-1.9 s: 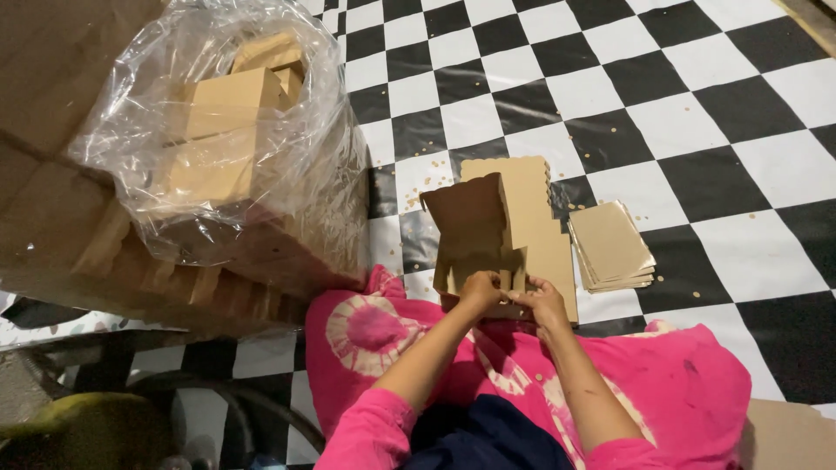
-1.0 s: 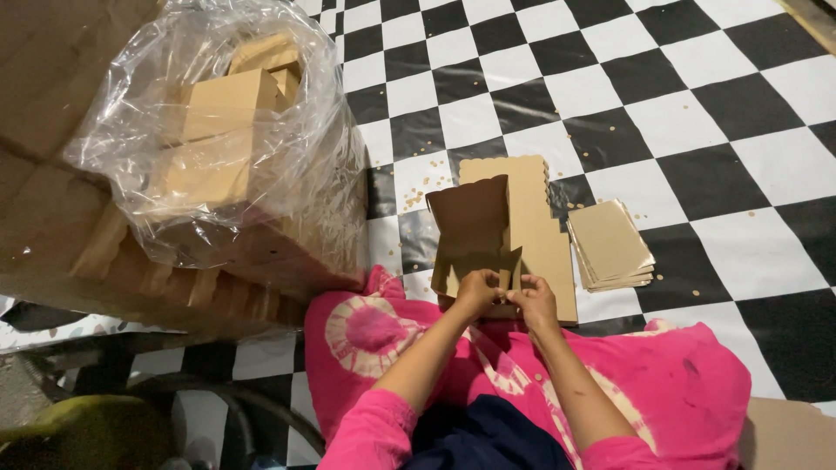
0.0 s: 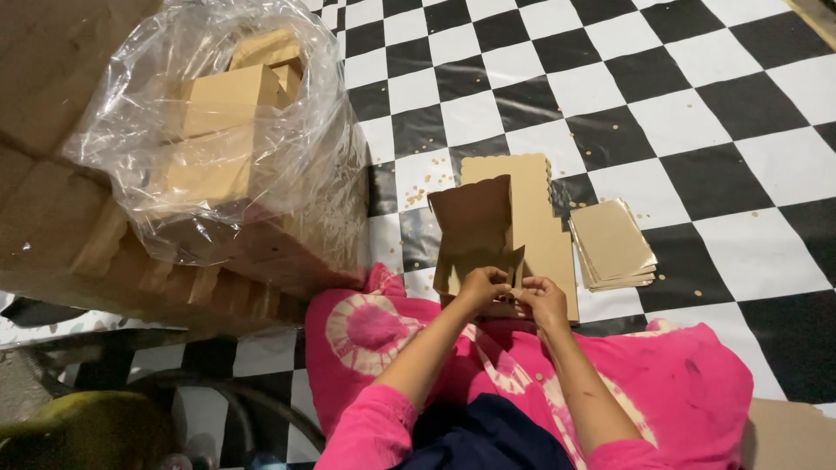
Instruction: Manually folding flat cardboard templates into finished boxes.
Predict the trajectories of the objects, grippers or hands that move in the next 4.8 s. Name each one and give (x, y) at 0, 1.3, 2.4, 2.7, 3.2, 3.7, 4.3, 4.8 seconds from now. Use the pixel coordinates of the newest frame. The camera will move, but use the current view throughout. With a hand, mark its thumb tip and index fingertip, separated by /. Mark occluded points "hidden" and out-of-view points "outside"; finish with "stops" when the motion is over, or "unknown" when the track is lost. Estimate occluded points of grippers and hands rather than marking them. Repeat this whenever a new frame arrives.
brown cardboard box with scalloped lid: (477, 245) (501, 237) (499, 246) (512, 234) (485, 264) (478, 286) (480, 279) (485, 279)
left hand: (512, 289)/(508, 280) (504, 288)/(506, 285) (502, 302)/(498, 302) (524, 259)/(528, 240) (525, 280)/(516, 275) (523, 284)/(507, 284) (500, 302)/(495, 306) (530, 291)/(525, 298)
right hand: (513, 292)/(524, 281) (523, 296)/(514, 263) (525, 285)/(548, 273) (527, 290)/(537, 275) (527, 281)/(539, 277) (527, 290)/(539, 283) stops

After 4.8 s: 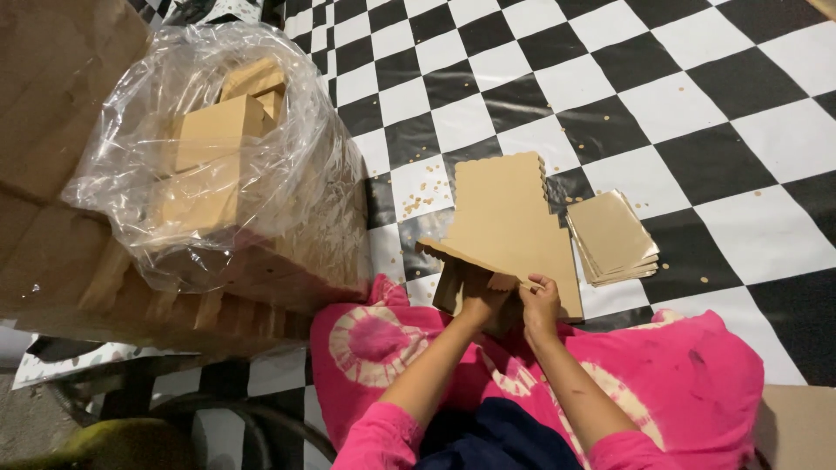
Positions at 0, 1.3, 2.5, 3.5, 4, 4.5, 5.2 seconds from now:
brown cardboard box with scalloped lid: (475, 278) (471, 279) (483, 257) (480, 255) (478, 253) (476, 255) (471, 257)
left hand: (520, 287)/(515, 294) (527, 295)/(502, 298) (510, 291)/(504, 287) (507, 268)/(510, 264) (509, 273)/(507, 269) (512, 281)/(510, 276) (514, 279)/(512, 273)
right hand: (518, 288)/(530, 276) (520, 288)/(530, 278) (521, 294)/(523, 280) (529, 270)/(535, 269) (520, 274)/(523, 270) (521, 278)/(524, 279) (526, 273)/(536, 266)

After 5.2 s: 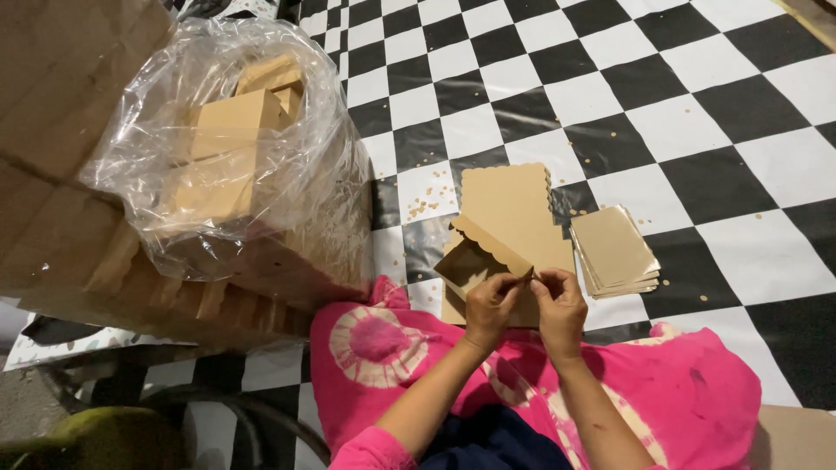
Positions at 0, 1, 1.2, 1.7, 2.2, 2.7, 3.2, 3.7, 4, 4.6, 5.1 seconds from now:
brown cardboard box with scalloped lid: (481, 261) (480, 264) (487, 262) (487, 262) (488, 268) (503, 301) (487, 307) (468, 247) (468, 251) (475, 257) (473, 258)
left hand: (521, 285)/(520, 279) (520, 277)/(518, 274) (522, 277)/(521, 272) (523, 278)/(522, 271) (508, 268)/(506, 260) (481, 288)/(480, 260) (424, 292)/(432, 275) (480, 275)/(474, 273) (483, 288)/(480, 289) (496, 308)/(496, 305) (499, 311)/(498, 302)
right hand: (534, 280)/(544, 273) (530, 278)/(540, 272) (529, 278)/(544, 266) (531, 280)/(539, 267) (526, 283)/(542, 266) (573, 264)/(571, 248) (534, 290)/(532, 288) (499, 284)/(493, 278) (506, 291)/(503, 284) (503, 311)/(522, 294) (500, 311)/(520, 292)

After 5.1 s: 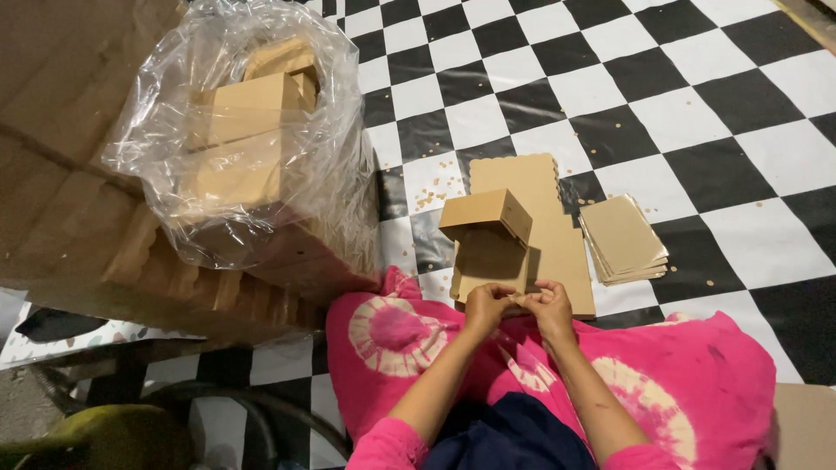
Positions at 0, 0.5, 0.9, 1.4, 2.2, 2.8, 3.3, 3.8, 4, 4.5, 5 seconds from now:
brown cardboard box with scalloped lid: (489, 247) (490, 244) (491, 243) (487, 240) (499, 247) (499, 306) (536, 276) (500, 233) (491, 226) (483, 230) (483, 247)
left hand: (516, 300)/(514, 291) (510, 295)/(512, 282) (513, 295)/(515, 279) (515, 292)/(518, 277) (499, 290)/(506, 245) (503, 267)/(496, 258) (495, 307)/(505, 280) (509, 262)/(506, 252) (502, 268)/(503, 263) (503, 275)/(492, 282) (485, 307)/(501, 278)
right hand: (518, 300)/(536, 281) (518, 299)/(534, 281) (516, 294)/(530, 284) (522, 292)/(531, 284) (506, 289)/(505, 283) (525, 270)/(517, 272) (586, 212)/(568, 215) (592, 217)/(597, 208) (532, 277)/(532, 258) (526, 262)/(526, 265) (538, 265)/(539, 244)

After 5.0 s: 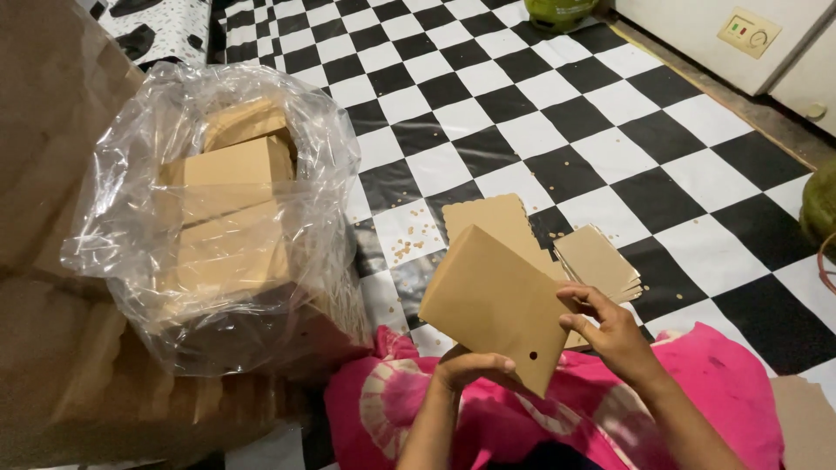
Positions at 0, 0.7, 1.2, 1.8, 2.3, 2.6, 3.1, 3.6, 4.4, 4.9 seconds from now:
brown cardboard box with scalloped lid: (498, 305) (491, 305) (474, 283) (490, 271) (489, 282) (506, 287) (517, 267) (512, 262) (516, 284) (513, 290)
thin glossy tan liner sheet: (597, 262) (597, 262) (597, 262) (598, 261) (603, 244) (632, 245) (582, 312) (536, 289) (512, 304) (514, 303)
left hand: (512, 367)/(515, 333) (498, 353)/(504, 329) (519, 311)/(502, 301) (517, 299)/(519, 274) (467, 287)/(444, 260) (477, 314)/(474, 301) (553, 320)/(548, 317) (491, 301)/(486, 297) (487, 309)/(481, 298) (482, 314)/(472, 292)
right hand: (562, 319)/(557, 297) (553, 322)/(547, 310) (595, 309)/(591, 324) (643, 276)/(644, 269) (642, 254)/(644, 253) (672, 237)/(673, 233) (592, 267)/(589, 269) (565, 279)/(570, 271) (532, 288)/(534, 292) (500, 322)/(504, 326)

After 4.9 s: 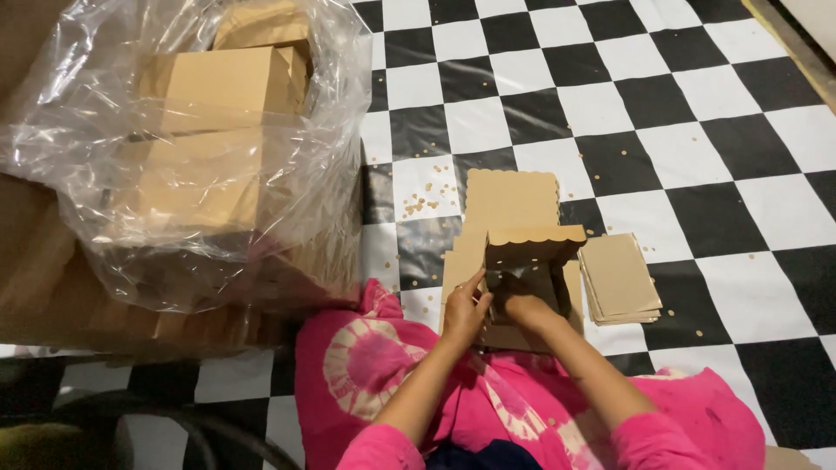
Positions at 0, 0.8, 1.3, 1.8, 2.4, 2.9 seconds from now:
brown cardboard box with scalloped lid: (529, 281) (535, 283) (538, 279) (533, 291) (530, 302) (521, 310)
left hand: (489, 296)/(484, 270) (488, 295)/(489, 271) (488, 274)/(491, 254) (483, 273)/(493, 257) (494, 309)/(484, 304) (482, 321)/(473, 315)
right hand: (505, 309)/(508, 313) (491, 311)/(505, 316) (576, 284)/(585, 259) (576, 276)/(572, 258) (561, 316)/(573, 300) (559, 325)/(566, 301)

